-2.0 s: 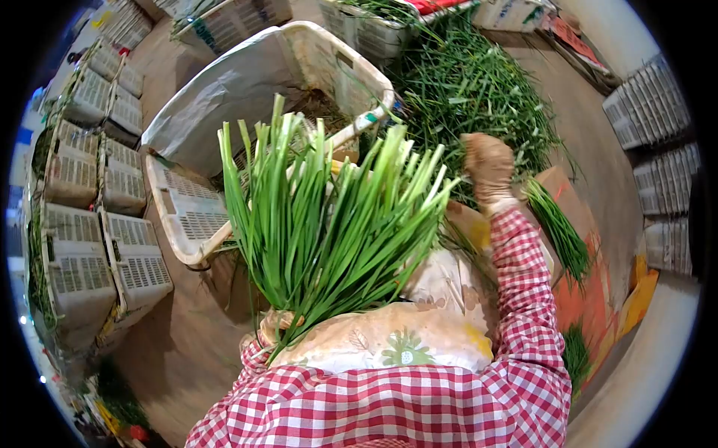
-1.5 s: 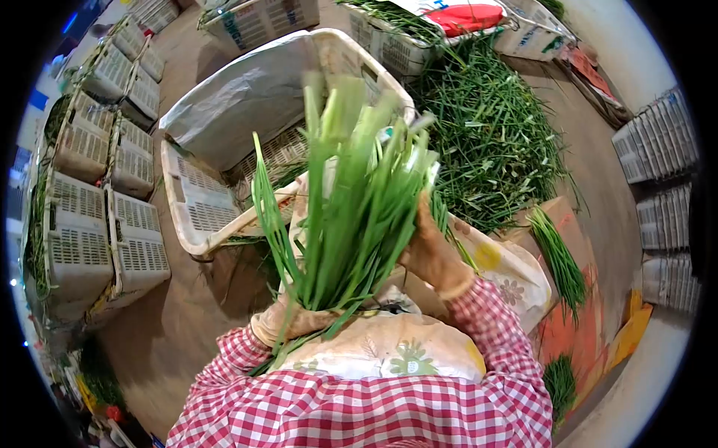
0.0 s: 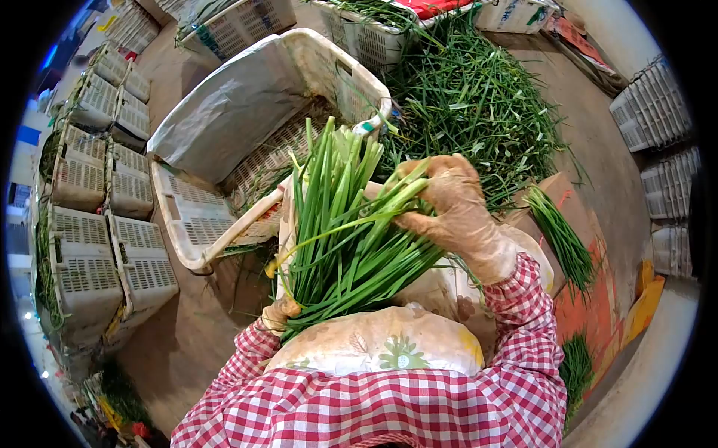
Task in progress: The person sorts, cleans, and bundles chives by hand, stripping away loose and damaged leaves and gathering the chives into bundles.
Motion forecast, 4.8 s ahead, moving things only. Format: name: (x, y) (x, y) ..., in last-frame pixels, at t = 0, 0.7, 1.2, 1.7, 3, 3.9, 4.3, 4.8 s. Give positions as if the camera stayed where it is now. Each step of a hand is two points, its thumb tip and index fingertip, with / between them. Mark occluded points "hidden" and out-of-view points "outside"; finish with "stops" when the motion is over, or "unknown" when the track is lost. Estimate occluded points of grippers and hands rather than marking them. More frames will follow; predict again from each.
right hand: (399, 222)/(396, 193) (391, 182)/(387, 179) (448, 140)/(423, 155) (413, 195)/(411, 191) (417, 186)/(417, 186) (532, 98)/(525, 105) (409, 211)/(403, 184) (417, 215)/(420, 218)

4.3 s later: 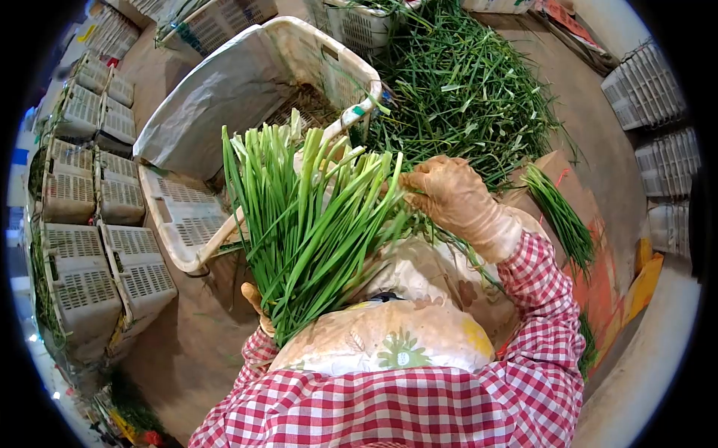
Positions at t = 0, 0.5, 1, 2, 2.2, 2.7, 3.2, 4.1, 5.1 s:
large bunch of green chives: hidden hidden hidden hidden hidden (326, 227) (338, 234) (346, 223) (352, 219)
right hand: (408, 197)/(400, 169) (416, 200)/(420, 203) (393, 168)/(390, 137) (431, 203)/(421, 204) (421, 200)/(423, 204) (437, 179)/(432, 178) (497, 77)/(511, 53) (362, 184)/(361, 191) (401, 159)/(401, 158)

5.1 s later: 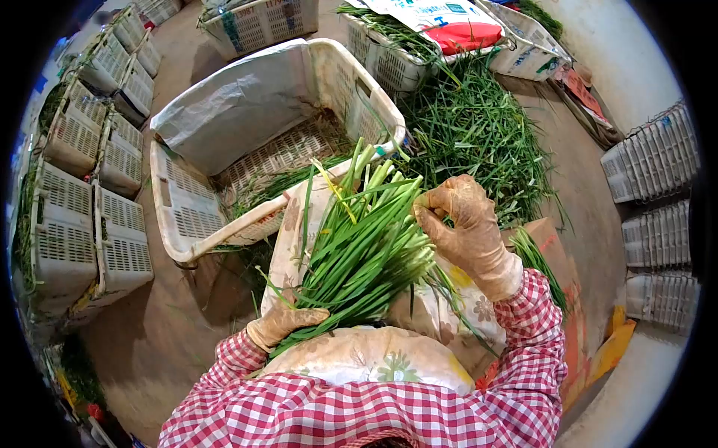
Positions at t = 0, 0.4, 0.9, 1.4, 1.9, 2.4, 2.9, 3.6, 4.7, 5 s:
large bunch of green chives: (359, 249) (359, 252) (373, 255) (364, 258) (377, 238) (368, 254) (358, 253) (370, 247) (367, 260) (367, 255)
left hand: (319, 319)/(316, 279) (330, 318)/(333, 295) (334, 319)/(342, 291) (337, 314)/(340, 283) (317, 309)/(327, 276) (338, 307)/(341, 269) (324, 310)/(325, 272) (320, 297)/(326, 270) (313, 295)/(319, 282) (304, 293)/(311, 281)
right hand: (426, 207)/(427, 206) (539, 132)/(545, 128) (442, 188)/(441, 183) (394, 219)/(400, 208) (342, 315)/(332, 318) (498, 164)/(497, 145) (378, 239)/(384, 237) (313, 284)/(322, 277) (443, 170)/(435, 152) (510, 127)/(534, 104)

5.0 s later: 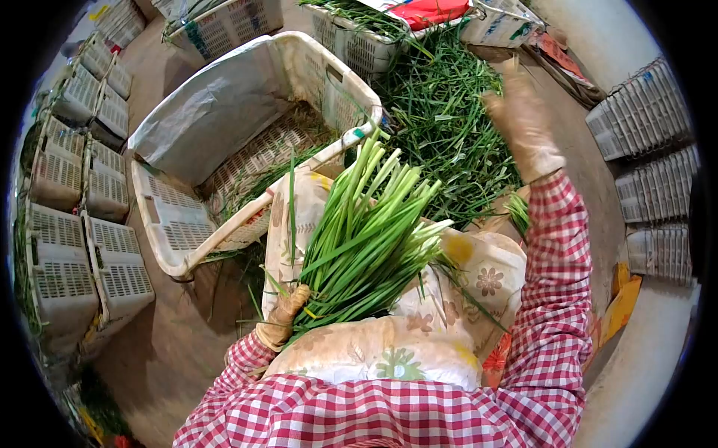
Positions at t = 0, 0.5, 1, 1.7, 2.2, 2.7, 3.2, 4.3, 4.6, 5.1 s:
large bunch of green chives: (359, 241) (356, 246) (348, 248) (350, 248) (349, 246) (356, 246) (355, 243) (372, 252) (374, 252) (351, 249)
left hand: (300, 288)/(307, 275) (293, 284)/(304, 271) (264, 287)/(289, 268) (282, 294)/(306, 289) (280, 300)/(303, 291) (284, 294)/(308, 283) (278, 292)/(308, 279) (266, 286)/(310, 267) (260, 286)/(307, 265) (251, 288)/(304, 260)
right hand: (488, 91)/(509, 65) (413, 147)/(422, 155) (452, 122)/(439, 123) (505, 63)/(494, 43) (399, 176)/(398, 187) (457, 112)/(466, 128) (481, 115)/(467, 115) (391, 199)/(391, 187) (433, 127)/(434, 134) (369, 134)/(358, 152)

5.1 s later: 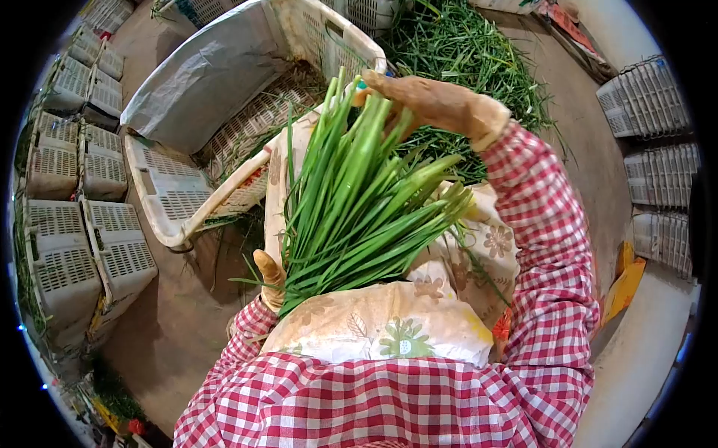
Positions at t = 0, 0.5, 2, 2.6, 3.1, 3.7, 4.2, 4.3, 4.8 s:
large bunch of green chives: (353, 207) (329, 197) (352, 169) (338, 174) (379, 133) (511, 119) (469, 153) (482, 161) (484, 161)
left hand: (247, 254)/(303, 220) (237, 262)/(289, 226) (269, 234)/(314, 205) (260, 239)/(297, 205) (376, 189)/(373, 159) (397, 263)/(433, 250) (386, 106)/(420, 104) (371, 118)/(377, 118) (402, 116)/(428, 101)
right hand: (371, 80)/(359, 102) (496, 127)/(484, 143) (456, 207)/(434, 215) (630, 114)/(619, 111) (376, 205)/(373, 171) (509, 142)/(498, 134) (464, 213)/(464, 181) (484, 215)/(474, 204) (487, 220)/(466, 206)

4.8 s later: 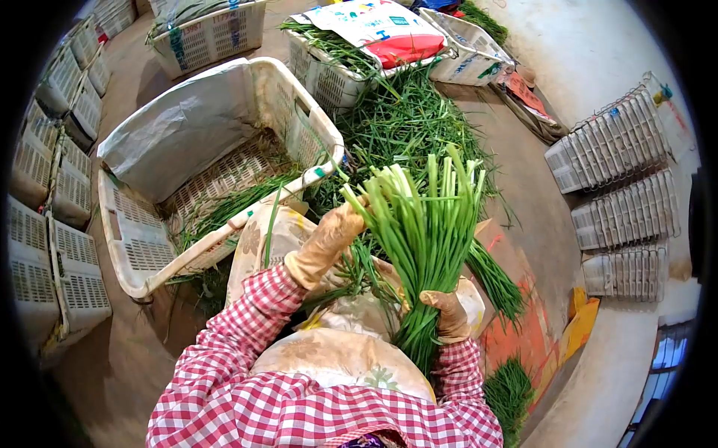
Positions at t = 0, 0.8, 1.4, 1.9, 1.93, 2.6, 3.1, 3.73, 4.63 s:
large bunch of green chives: (424, 246) (432, 259) (446, 278) (441, 285) (442, 284) (396, 255) (363, 249) (361, 267) hidden
left hand: (355, 218)/(378, 197) (375, 209)/(373, 213) (419, 208)/(406, 217) (373, 18)/(354, 11) (377, 43)/(361, 37) (360, 201)/(375, 170) (309, 183)/(357, 144) (350, 206)/(372, 148) unknown
right hand: (426, 297)/(407, 285) (438, 306)/(423, 293) (450, 329)/(433, 313) (439, 321)/(440, 301) (439, 319)/(441, 300) (394, 306)/(382, 281) (405, 292)/(396, 259) (371, 232)/(377, 250) unknown

